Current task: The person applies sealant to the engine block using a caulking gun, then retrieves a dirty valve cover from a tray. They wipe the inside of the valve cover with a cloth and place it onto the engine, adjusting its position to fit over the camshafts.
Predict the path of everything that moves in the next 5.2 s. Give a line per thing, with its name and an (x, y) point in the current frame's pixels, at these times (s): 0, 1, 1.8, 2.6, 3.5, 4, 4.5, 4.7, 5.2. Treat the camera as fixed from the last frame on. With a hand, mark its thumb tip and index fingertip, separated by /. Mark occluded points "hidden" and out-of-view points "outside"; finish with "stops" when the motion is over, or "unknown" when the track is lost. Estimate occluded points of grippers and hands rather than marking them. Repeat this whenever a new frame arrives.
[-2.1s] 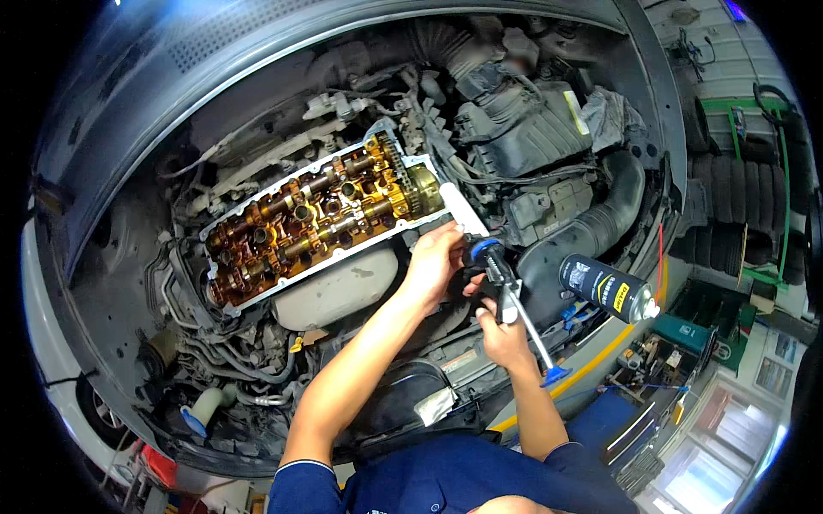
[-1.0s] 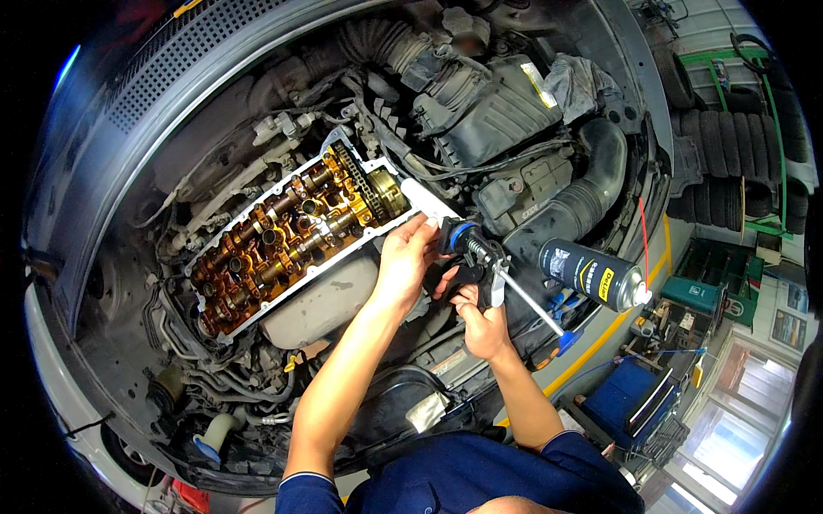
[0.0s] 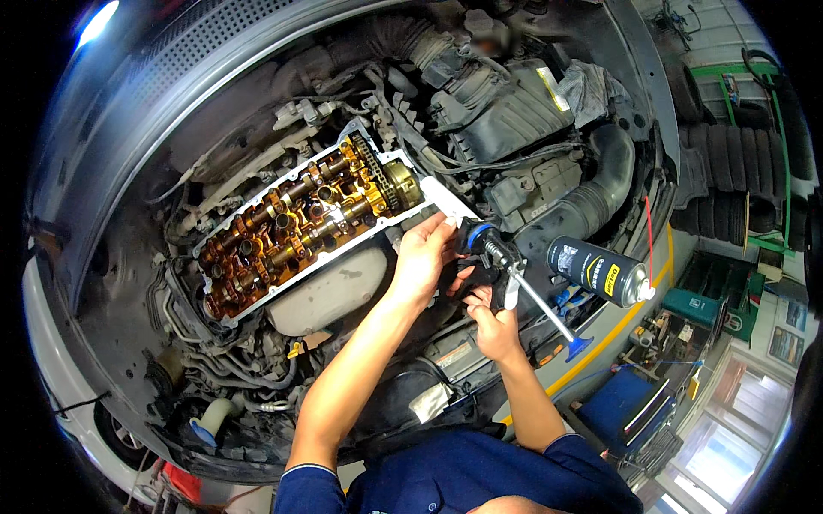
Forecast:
caulking gun with white sealant tube: (484, 239) (486, 245) (485, 247) (524, 370) (522, 491) outside (558, 511) outside outside
left hand: (452, 220)/(463, 215) (456, 226)/(468, 222) (456, 228)/(471, 227) (496, 369)/(498, 349) (502, 488)/(504, 478) outside/(553, 507) (568, 507)/(567, 503) (564, 513)/(562, 510) (577, 466)/(573, 463)
right hand: (471, 306)/(465, 273) (478, 308)/(467, 281) (479, 312)/(469, 285) (514, 409)/(511, 381) (532, 507)/(505, 509) outside outside outside outside

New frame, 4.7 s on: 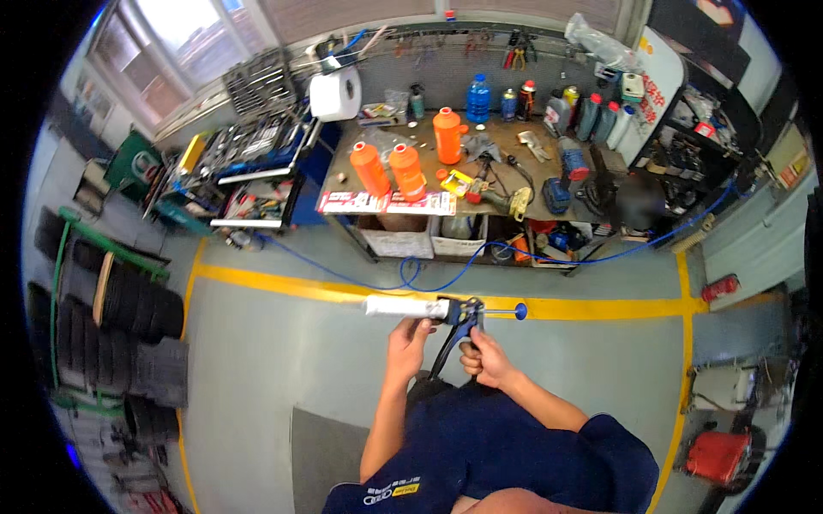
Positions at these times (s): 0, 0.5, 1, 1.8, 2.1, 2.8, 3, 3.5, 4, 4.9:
caulking gun with white sealant tube: (459, 311) (511, 163) (504, 160) hidden hidden hidden hidden hidden hidden hidden
left hand: (426, 322)/(430, 316) (367, 291)/(372, 293) (383, 380)/(388, 381) (292, 306)/(296, 309) (264, 325)/(270, 327) (213, 325)/(215, 327) (171, 281)/(175, 283) (121, 212)/(131, 205) (137, 210)/(144, 211) (144, 217)/(149, 218)
right hand: (473, 330)/(473, 345) (519, 182)/(505, 182) (513, 168)/(500, 167) (389, 245)/(400, 251) (297, 277)/(307, 281) (166, 227)/(167, 233) (153, 225)/(153, 230) (134, 204)/(135, 203) (152, 172)/(154, 176) (175, 159)/(179, 163)

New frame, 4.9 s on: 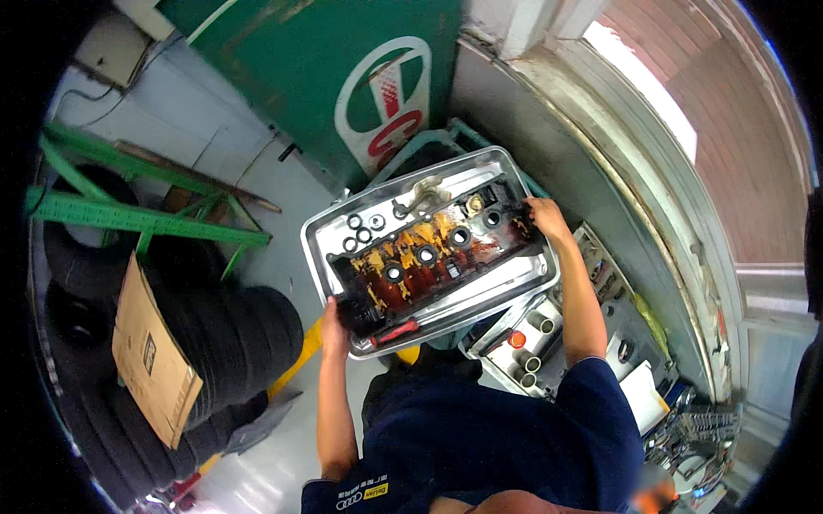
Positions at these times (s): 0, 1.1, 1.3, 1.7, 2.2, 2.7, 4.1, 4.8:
black oil-stained valve cover: (437, 257) (429, 299) (410, 313) (346, 392) (328, 460) (324, 416) (325, 386) (354, 371)
left hand: (329, 298)/(344, 295) (319, 355)/(318, 338) (304, 377)/(304, 360) (305, 471)/(307, 454) outside/(353, 500) (366, 488)/(356, 474) (375, 441)/(361, 453) (376, 432)/(352, 429)
right hand: (529, 197)/(526, 207) (560, 240)/(548, 235) (532, 242)/(520, 236) (398, 300)/(385, 294) (286, 404)/(285, 392) (279, 341)/(284, 339) (298, 318)/(294, 318) (361, 307)/(344, 307)

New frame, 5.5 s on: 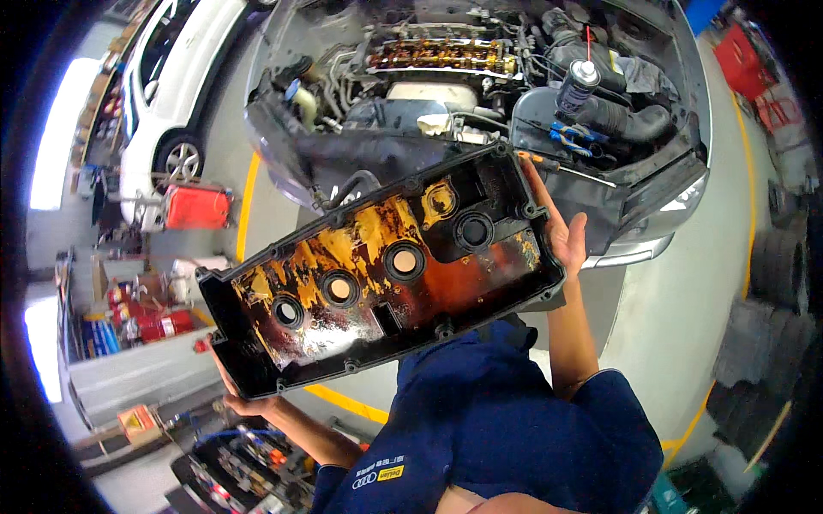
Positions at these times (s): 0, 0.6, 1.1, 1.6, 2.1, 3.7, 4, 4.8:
black oil-stained valve cover: (387, 276) (396, 159) (400, 154) (402, 160) (403, 167) (413, 177) (413, 174) (419, 184)
left hand: (221, 398)/(215, 347) (271, 168)/(296, 142) (299, 147)/(320, 133) (314, 159)/(318, 146) (329, 162)/(326, 145) (372, 175)/(372, 162) (371, 175)/(372, 162) (374, 194)/(376, 177)
right hand: (597, 216)/(520, 167) (565, 163)/(543, 139) (540, 160)/(531, 149) (521, 176)/(537, 166) (514, 204)/(545, 194) (501, 206)/(546, 196) stops

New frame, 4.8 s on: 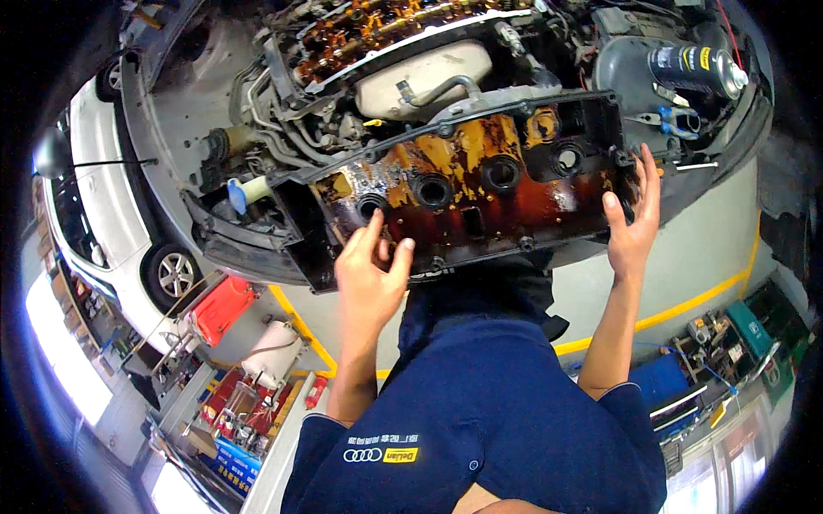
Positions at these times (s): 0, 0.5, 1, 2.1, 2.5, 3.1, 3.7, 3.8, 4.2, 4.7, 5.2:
black oil-stained valve cover: (457, 188) (456, 189) (462, 188) (471, 189) (474, 188) (479, 187) (478, 188) (479, 188) (466, 192) (464, 190) (461, 202)
left hand: (406, 243)/(380, 213) (379, 248)/(381, 203) (446, 234)/(433, 197) (488, 226)/(484, 191) (502, 199)/(496, 185) (505, 188)/(498, 183) (551, 195)/(551, 180) (560, 190)/(559, 175) (565, 181)/(556, 178) (404, 109)/(402, 98) (388, 54)/(407, 20)
right hand: (607, 190)/(647, 147) (608, 192)/(647, 148) (608, 196)/(648, 150) (607, 198)/(644, 150) (604, 199)/(642, 152) (604, 200)/(643, 152) (604, 200)/(641, 152) (604, 200)/(641, 152) (601, 198)/(640, 153) (605, 199)/(639, 155) (610, 200)/(644, 167)

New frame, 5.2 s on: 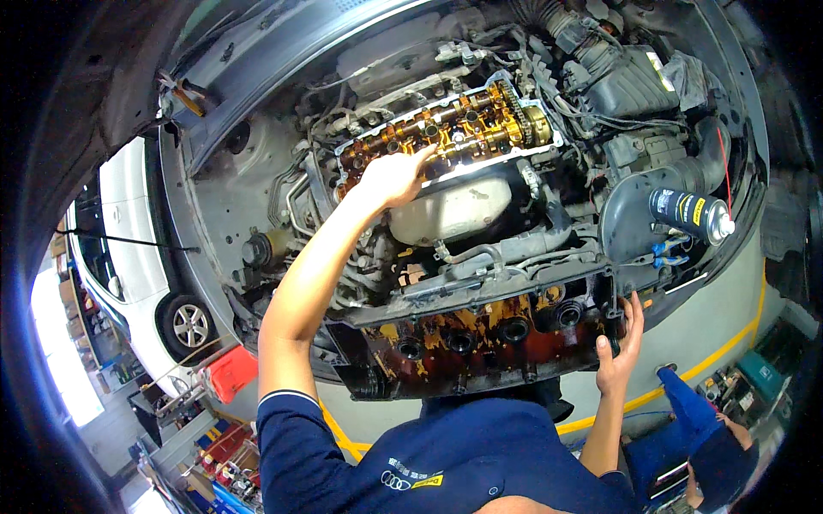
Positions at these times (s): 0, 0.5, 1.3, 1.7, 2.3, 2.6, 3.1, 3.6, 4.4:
black oil-stained valve cover: (478, 337) (478, 340) (496, 346) (501, 346) (521, 351) (529, 349) (511, 348) (520, 355) (521, 343)
left hand: (415, 183)/(431, 146) (421, 179)/(431, 146) (545, 335)/(551, 309) (571, 336)/(548, 287) (524, 303)/(547, 291) (512, 321)/(543, 293) (576, 329)/(573, 300) (552, 330)/(548, 293) (532, 335)/(544, 297)
right hand: (602, 336)/(636, 294) (600, 339)/(635, 296) (587, 329)/(621, 286) (587, 323)/(618, 280) (589, 325)/(622, 284) (592, 323)/(624, 286) (599, 319)/(617, 282) (605, 325)/(618, 288) (608, 327)/(619, 291)

